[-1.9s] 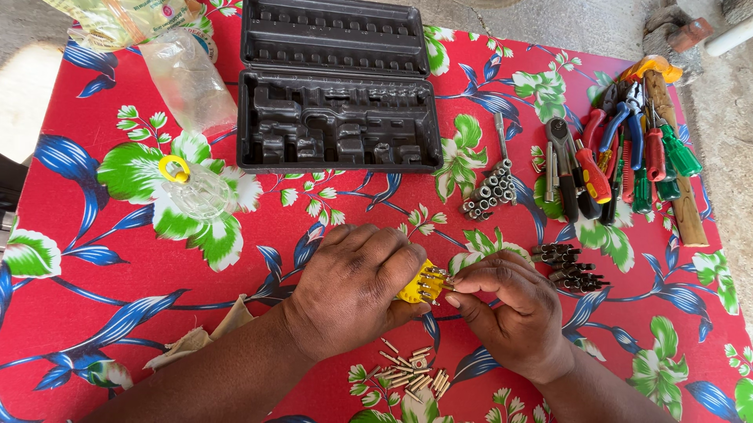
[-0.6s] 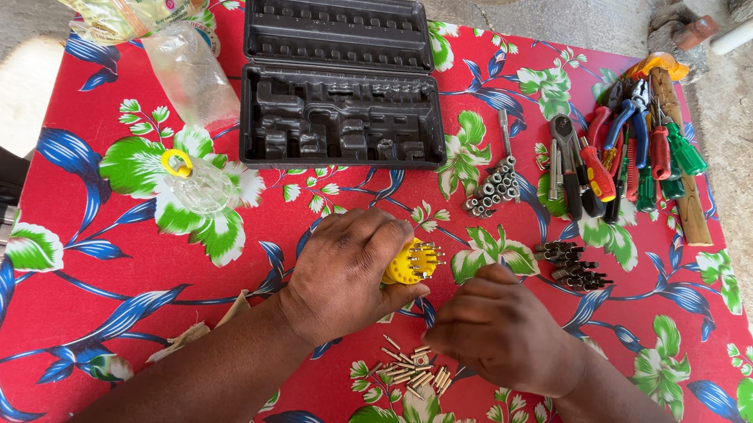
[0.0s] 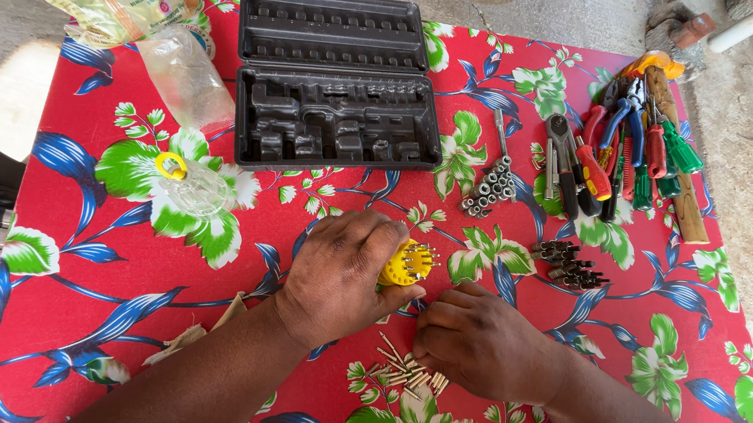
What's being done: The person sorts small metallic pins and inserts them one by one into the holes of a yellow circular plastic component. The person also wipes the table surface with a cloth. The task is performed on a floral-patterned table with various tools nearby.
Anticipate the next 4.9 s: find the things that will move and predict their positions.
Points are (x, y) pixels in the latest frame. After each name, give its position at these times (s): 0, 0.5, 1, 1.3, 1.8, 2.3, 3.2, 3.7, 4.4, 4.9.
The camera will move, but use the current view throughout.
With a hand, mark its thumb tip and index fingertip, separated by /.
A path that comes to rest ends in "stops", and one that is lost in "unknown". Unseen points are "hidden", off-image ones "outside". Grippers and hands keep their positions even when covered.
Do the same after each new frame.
yellow circular plastic bit holder: (406, 263) (403, 261) (422, 274) (426, 280) (421, 274) (420, 271) (404, 255) (404, 254) (409, 261) (420, 271)
small metal pin: hidden hidden (461, 283) (459, 284) (446, 290) hidden hidden hidden hidden hidden
small metal pin: hidden hidden hidden hidden hidden hidden hidden (420, 317) (435, 295) (446, 279)
left hand: (418, 298)/(403, 233) (396, 289)/(402, 228) (413, 307)/(419, 248) (416, 312)/(425, 259) (418, 310)/(415, 251) (418, 306)/(416, 249) (414, 283)/(396, 229) (415, 284)/(396, 229) (410, 291)/(402, 237) (406, 300)/(415, 250)
right hand: (425, 367)/(423, 354) (464, 290)/(460, 285) (459, 290)/(482, 273) (455, 291)/(477, 274) (452, 292)/(470, 281) (451, 296)/(468, 277) (428, 360)/(394, 338) (426, 334)/(415, 307) (453, 296)/(453, 288) (451, 289)/(461, 279)

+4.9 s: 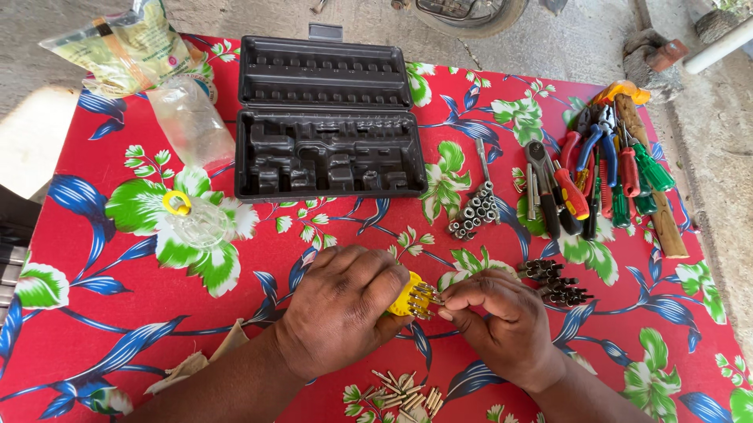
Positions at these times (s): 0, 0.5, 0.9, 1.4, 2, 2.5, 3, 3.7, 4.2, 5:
yellow circular plastic bit holder: (411, 295) (410, 294) (409, 294) (392, 279) (387, 279) (389, 277) (391, 277) (391, 277) (406, 297) (411, 304)
small metal pin: hidden hidden hidden hidden (413, 367) (421, 328) hidden hidden (443, 306) (435, 308)
left hand: (399, 324)/(404, 275) (401, 328)/(404, 274) (402, 329)/(403, 275) (400, 307)/(383, 256) (397, 310)/(384, 250) (396, 306)/(384, 245) (395, 307)/(384, 245) (397, 306)/(386, 246) (401, 325)/(403, 264) (406, 338)/(410, 275)
right hand: (442, 312)/(451, 302) (440, 312)/(451, 304) (438, 315)/(450, 306) (429, 367)/(423, 357) (435, 368)/(425, 360) (436, 340)/(439, 329) (449, 319)/(447, 316) (449, 328)/(437, 317) (440, 314)/(456, 302) (438, 315)/(445, 305)

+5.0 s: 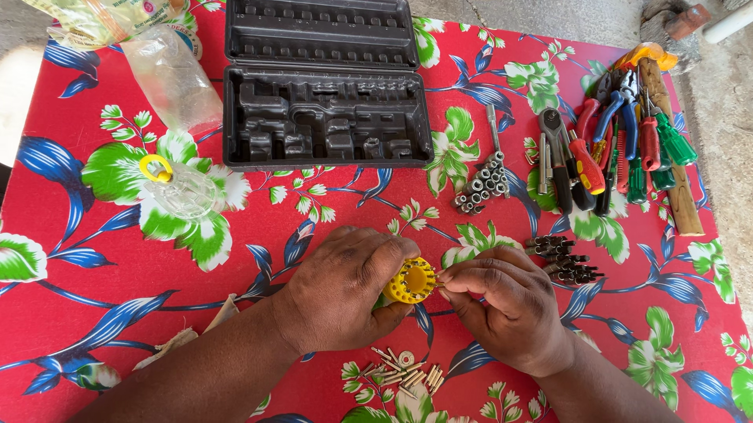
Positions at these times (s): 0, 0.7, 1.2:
right hand: (441, 291)/(449, 281) (438, 292)/(452, 284) (457, 292)/(447, 286)

